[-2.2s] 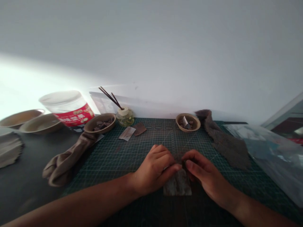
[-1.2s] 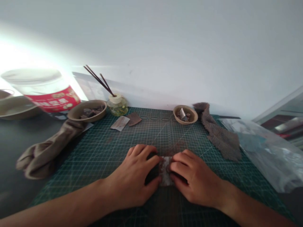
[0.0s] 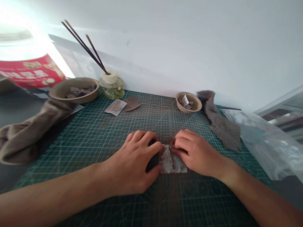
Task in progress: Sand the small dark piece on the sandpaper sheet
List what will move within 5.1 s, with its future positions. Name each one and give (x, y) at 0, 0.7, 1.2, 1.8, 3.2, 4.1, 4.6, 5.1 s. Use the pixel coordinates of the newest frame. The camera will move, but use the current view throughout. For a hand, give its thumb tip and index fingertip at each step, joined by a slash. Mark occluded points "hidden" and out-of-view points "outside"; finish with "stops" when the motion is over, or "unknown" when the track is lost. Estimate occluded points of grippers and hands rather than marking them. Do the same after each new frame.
small dark stone piece: (171, 145) (170, 158) (171, 144) (176, 146) (170, 149) (168, 154) (164, 171) (175, 160)
right hand: (176, 154)/(180, 161) (170, 160)/(174, 167) (174, 152)/(175, 159) (178, 155)/(181, 162) (177, 153)/(179, 159) (177, 153)/(178, 160) (174, 169)/(177, 175) (177, 161)/(180, 168)

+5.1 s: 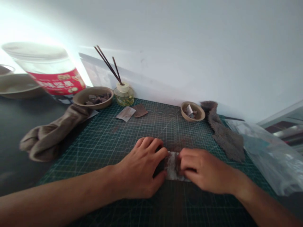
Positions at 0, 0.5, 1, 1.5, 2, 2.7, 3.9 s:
small dark stone piece: (179, 165) (179, 147) (172, 164) (179, 164) (177, 148) (170, 169) (196, 158)
left hand: (163, 172)/(164, 162) (163, 171)/(163, 162) (164, 172)/(163, 163) (164, 173)/(164, 163) (164, 172)/(164, 162) (163, 173)/(163, 163) (172, 161)/(167, 151)
right hand: (181, 167)/(183, 173) (182, 158)/(182, 165) (182, 164)/(183, 170) (180, 165)/(183, 170) (179, 158)/(182, 164) (176, 166)/(178, 172) (207, 155)/(198, 150)

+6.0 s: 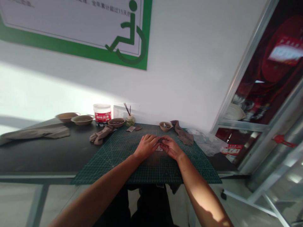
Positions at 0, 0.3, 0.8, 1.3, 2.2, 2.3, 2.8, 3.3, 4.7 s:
small dark stone piece: (160, 141) (161, 141) (160, 139) (156, 145) (152, 145) (154, 144) (154, 147) stops
left hand: (159, 144)/(159, 139) (159, 146)/(160, 140) (159, 144)/(158, 139) (151, 148)/(153, 145) (150, 152)/(150, 148) (150, 152)/(150, 147) (149, 150)/(150, 148) stops

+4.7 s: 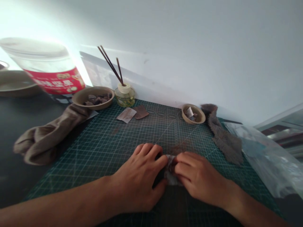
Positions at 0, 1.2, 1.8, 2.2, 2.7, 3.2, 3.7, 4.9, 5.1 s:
small dark stone piece: (173, 168) (178, 177) (182, 162) (176, 173) (178, 156) (174, 175) (181, 163) (179, 156) (174, 173)

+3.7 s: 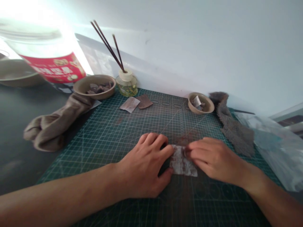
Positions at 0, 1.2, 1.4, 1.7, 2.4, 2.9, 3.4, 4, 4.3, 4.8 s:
small dark stone piece: (187, 153) (185, 146) (180, 162) (178, 162) (185, 144) (184, 167) (186, 141) (185, 145) (183, 149) (181, 167)

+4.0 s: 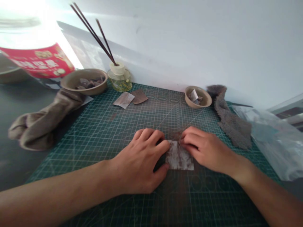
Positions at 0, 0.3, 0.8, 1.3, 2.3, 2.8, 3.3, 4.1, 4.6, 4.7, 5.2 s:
small dark stone piece: (181, 141) (180, 145) (177, 163) (186, 145) (179, 164) (201, 129) (198, 138) (197, 133) (197, 138) (199, 139) (196, 141)
left hand: (167, 165)/(165, 156) (167, 166)/(166, 157) (167, 166)/(166, 157) (167, 167)/(166, 157) (166, 167)/(166, 156) (167, 166)/(168, 156) (173, 148)/(179, 136) (191, 138)/(200, 131) (202, 144)/(207, 138) (207, 144)/(206, 140) (197, 135)/(200, 140)
right hand: (187, 151)/(186, 157) (186, 153)/(186, 160) (185, 157)/(186, 164) (187, 154)/(187, 161) (185, 156)/(186, 162) (202, 133)/(201, 135) (205, 142)/(201, 141) (205, 133)/(196, 137) (204, 139)/(194, 137) (205, 139)/(191, 134) (202, 143)/(191, 133)

